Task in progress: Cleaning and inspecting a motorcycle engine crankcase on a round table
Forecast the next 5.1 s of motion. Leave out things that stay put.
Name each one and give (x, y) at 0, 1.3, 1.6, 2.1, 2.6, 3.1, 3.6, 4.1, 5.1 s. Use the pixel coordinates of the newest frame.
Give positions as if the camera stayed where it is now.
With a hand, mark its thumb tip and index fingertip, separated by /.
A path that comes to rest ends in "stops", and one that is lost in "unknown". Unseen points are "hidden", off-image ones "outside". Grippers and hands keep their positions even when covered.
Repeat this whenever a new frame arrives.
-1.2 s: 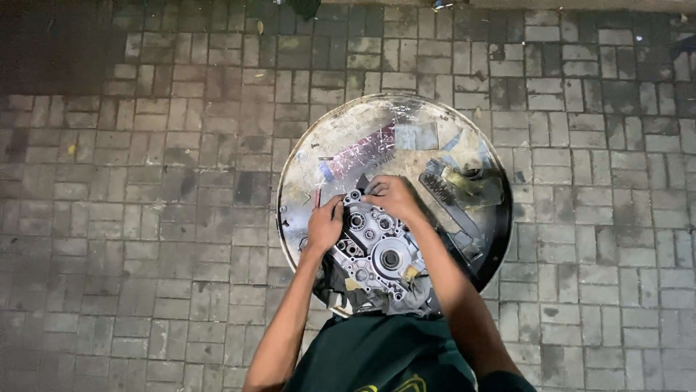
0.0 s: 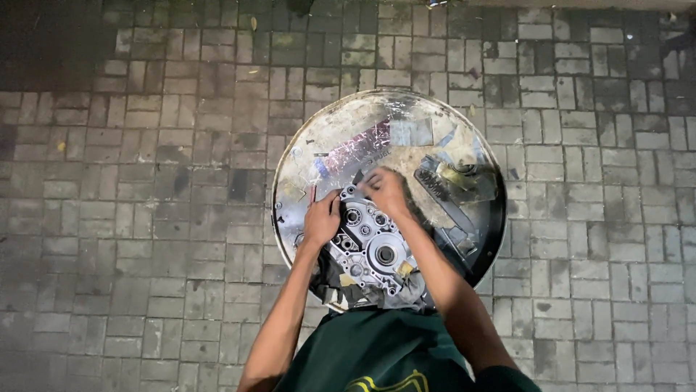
small gray sandpaper piece: (364, 188) (387, 179) (380, 175) (380, 178) (377, 178) (367, 185) (366, 187) (386, 168) (413, 253)
left hand: (339, 200)/(349, 195) (371, 210)/(364, 197) (371, 209)/(363, 200) (372, 209)/(363, 202) (374, 208)/(365, 202) (380, 207)/(358, 185) (381, 209)/(361, 184) (378, 205)/(360, 176) (334, 268)/(328, 247)
right hand: (360, 185)/(364, 179) (384, 184)/(385, 176) (377, 185)/(375, 174) (371, 188)/(371, 171) (372, 185)/(369, 169) (362, 198)/(357, 181) (358, 203)/(357, 182) (377, 174)/(379, 168) (413, 251)/(410, 249)

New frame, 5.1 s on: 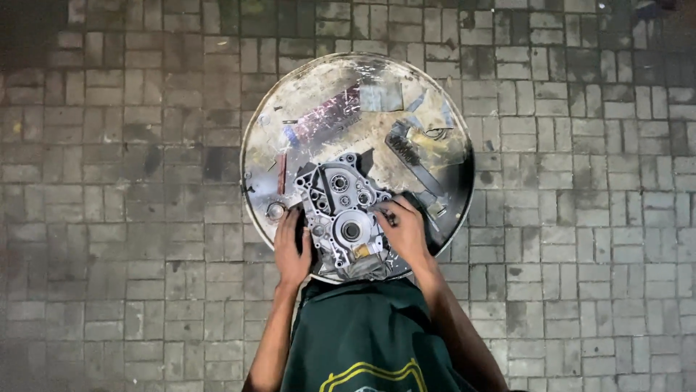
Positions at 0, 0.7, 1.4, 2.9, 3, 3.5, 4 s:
silver engine crankcase half: (344, 217) (340, 216) (338, 212) (332, 209) stops
small gray sandpaper piece: (380, 211) (381, 232) hidden (351, 248) stops
left hand: (304, 231)/(298, 210) (281, 217)/(288, 206) (305, 183)/(300, 180) (300, 193)/(298, 199) stops
right hand: (379, 209)/(377, 207) (372, 232)/(381, 228) (397, 202)/(400, 198) (348, 256)/(350, 258) (348, 260)/(350, 261) (343, 257)/(344, 266) (354, 260)/(354, 269)

